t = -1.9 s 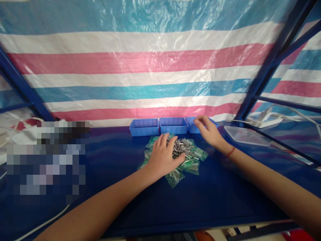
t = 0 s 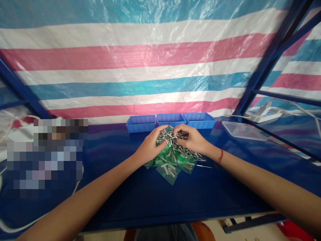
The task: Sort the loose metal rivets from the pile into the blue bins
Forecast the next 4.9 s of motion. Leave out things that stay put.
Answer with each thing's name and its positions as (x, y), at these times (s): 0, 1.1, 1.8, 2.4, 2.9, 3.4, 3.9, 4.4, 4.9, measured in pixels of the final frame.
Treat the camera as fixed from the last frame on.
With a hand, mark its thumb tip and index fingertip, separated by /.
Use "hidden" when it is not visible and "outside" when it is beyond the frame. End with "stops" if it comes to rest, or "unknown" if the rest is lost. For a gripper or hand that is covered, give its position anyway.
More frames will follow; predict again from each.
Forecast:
pile of metal rivets and green bags: (172, 146) (174, 148) (174, 151) (178, 151) (172, 153) (173, 158) stops
small green plastic bag: hidden hidden hidden hidden hidden (182, 138) (177, 139) (173, 137) (166, 143)
left hand: (166, 141)/(168, 127) (169, 151)/(174, 136) (168, 151)/(167, 139) (167, 153)/(166, 141) (170, 159)/(169, 151) (178, 178)/(178, 178) (176, 166)/(179, 167) (170, 145)/(167, 136) (161, 135)/(169, 141)
right hand: (178, 140)/(174, 136) (178, 149)/(174, 139) (180, 134)/(181, 128) (182, 180)/(184, 182) (183, 147)/(182, 147) (179, 131)/(180, 136) (175, 140)/(178, 139) (175, 135)/(178, 134) (175, 144)/(171, 148)

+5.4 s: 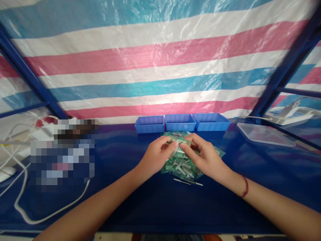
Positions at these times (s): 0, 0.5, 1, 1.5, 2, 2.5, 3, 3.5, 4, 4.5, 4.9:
small green plastic bag: (178, 143) (164, 132) (153, 123) (153, 123) (153, 123) hidden hidden hidden hidden hidden hidden
small green plastic bag: hidden (198, 150) (188, 141) (183, 140) (182, 139) (154, 115) (153, 119) (151, 123) stops
small green plastic bag: hidden hidden hidden hidden hidden hidden hidden (179, 145) (181, 139) (183, 136) (184, 136)
left hand: (177, 141)/(177, 144) (156, 117)/(153, 118) (191, 146)/(187, 146) (175, 127)/(184, 140) (183, 138)/(184, 142) (154, 115)/(149, 109) (153, 124)/(151, 122) (183, 148)/(184, 144) (178, 141)/(178, 144) (177, 139)/(180, 140) (176, 142)/(181, 134)
right hand: (182, 145)/(182, 145) (194, 141)/(199, 143) (190, 140)/(191, 140) (195, 141)/(187, 142) (186, 141)/(188, 143) (190, 135)/(188, 130) (181, 159)/(185, 158) (184, 153)/(183, 146) (183, 146)/(184, 141) (189, 132)/(186, 148) (183, 142)/(185, 148)

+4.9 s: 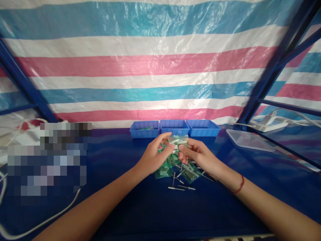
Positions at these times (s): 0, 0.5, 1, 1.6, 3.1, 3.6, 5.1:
small green plastic bag: (178, 142) (147, 127) (146, 129) (146, 129) (146, 129) hidden hidden
small green plastic bag: (190, 174) (190, 174) (189, 169) (180, 148) (171, 145) (149, 125) (146, 128)
small green plastic bag: hidden hidden hidden hidden hidden (205, 154) (175, 144)
left hand: (170, 147)/(175, 140) (150, 121)/(145, 117) (186, 180)/(182, 169) (182, 161)/(176, 147) (171, 145)/(171, 148) (149, 120)/(144, 113) (177, 146)/(177, 147)
right hand: (177, 147)/(179, 154) (183, 155)/(187, 160) (193, 182)/(183, 171) (186, 141)/(189, 149) (176, 150)/(177, 150) (206, 151)/(199, 146) (185, 147)/(180, 146)

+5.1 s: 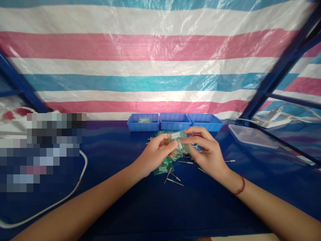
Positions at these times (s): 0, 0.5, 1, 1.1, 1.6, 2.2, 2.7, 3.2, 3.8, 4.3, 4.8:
small green plastic bag: (177, 139) (177, 137) (143, 114) (145, 118) (146, 119) (146, 119) (146, 119) (146, 119) hidden hidden hidden
small green plastic bag: hidden hidden hidden hidden (185, 135) (189, 131) (180, 136) (178, 139) (157, 112) (152, 116) (146, 119)
left hand: (180, 141)/(179, 141) (177, 140)/(175, 138) (142, 111)/(138, 107) (144, 112)/(140, 109) (172, 171)/(170, 142) (174, 158)/(172, 139) (176, 139)/(175, 139) (166, 139)/(178, 130) (158, 116)/(154, 110) (153, 116)/(152, 115) (159, 158)/(157, 142)
right hand: (188, 141)/(183, 141) (181, 142)/(181, 145) (194, 132)/(191, 137) (192, 134)/(188, 136) (187, 138)/(185, 134) (191, 133)/(191, 130) (185, 137)/(186, 135) (183, 137)/(186, 139) (186, 135)/(187, 135) (183, 139)/(184, 137) (174, 161)/(175, 163)

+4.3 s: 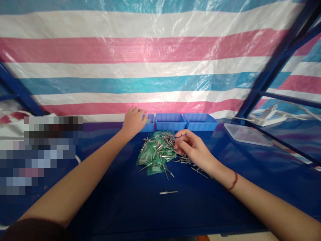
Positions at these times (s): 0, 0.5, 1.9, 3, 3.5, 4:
small green plastic bag: (144, 157) (146, 153) (166, 144) (139, 122) stops
left hand: (148, 117)/(147, 116) (152, 159)/(151, 142) (164, 146)/(163, 151) (164, 156)/(162, 141) (161, 154)/(157, 136) (153, 154)/(151, 147)
right hand: (175, 140)/(176, 138) (165, 161)/(167, 163) (170, 144)/(172, 146) (171, 147)/(170, 152) (169, 152)/(168, 156) (169, 155)/(167, 159)

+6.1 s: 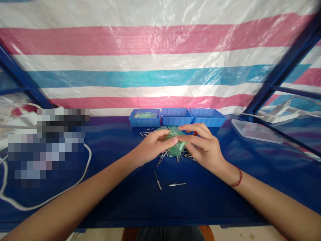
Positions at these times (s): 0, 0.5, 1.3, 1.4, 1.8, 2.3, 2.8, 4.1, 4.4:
small green plastic bag: (175, 139) (175, 134) (152, 114) (152, 114) (147, 115) stops
small green plastic bag: hidden hidden (162, 138) (162, 138) (162, 138) (162, 138) (161, 137) (170, 133) (168, 124)
left hand: (177, 136)/(178, 138) (175, 136)/(175, 135) (152, 111)/(150, 110) (153, 111)/(152, 111) (163, 151)/(166, 137) (159, 149)/(166, 137) (153, 137)/(161, 134) (172, 136)/(168, 131) (165, 123)/(165, 121)
right hand: (187, 139)/(176, 140) (178, 140)/(183, 143) (180, 138)/(179, 129) (180, 140)/(178, 135) (168, 200)/(155, 174) (172, 166)/(165, 168) (171, 160)/(168, 162) (180, 136)/(178, 134) (184, 132)/(183, 128)

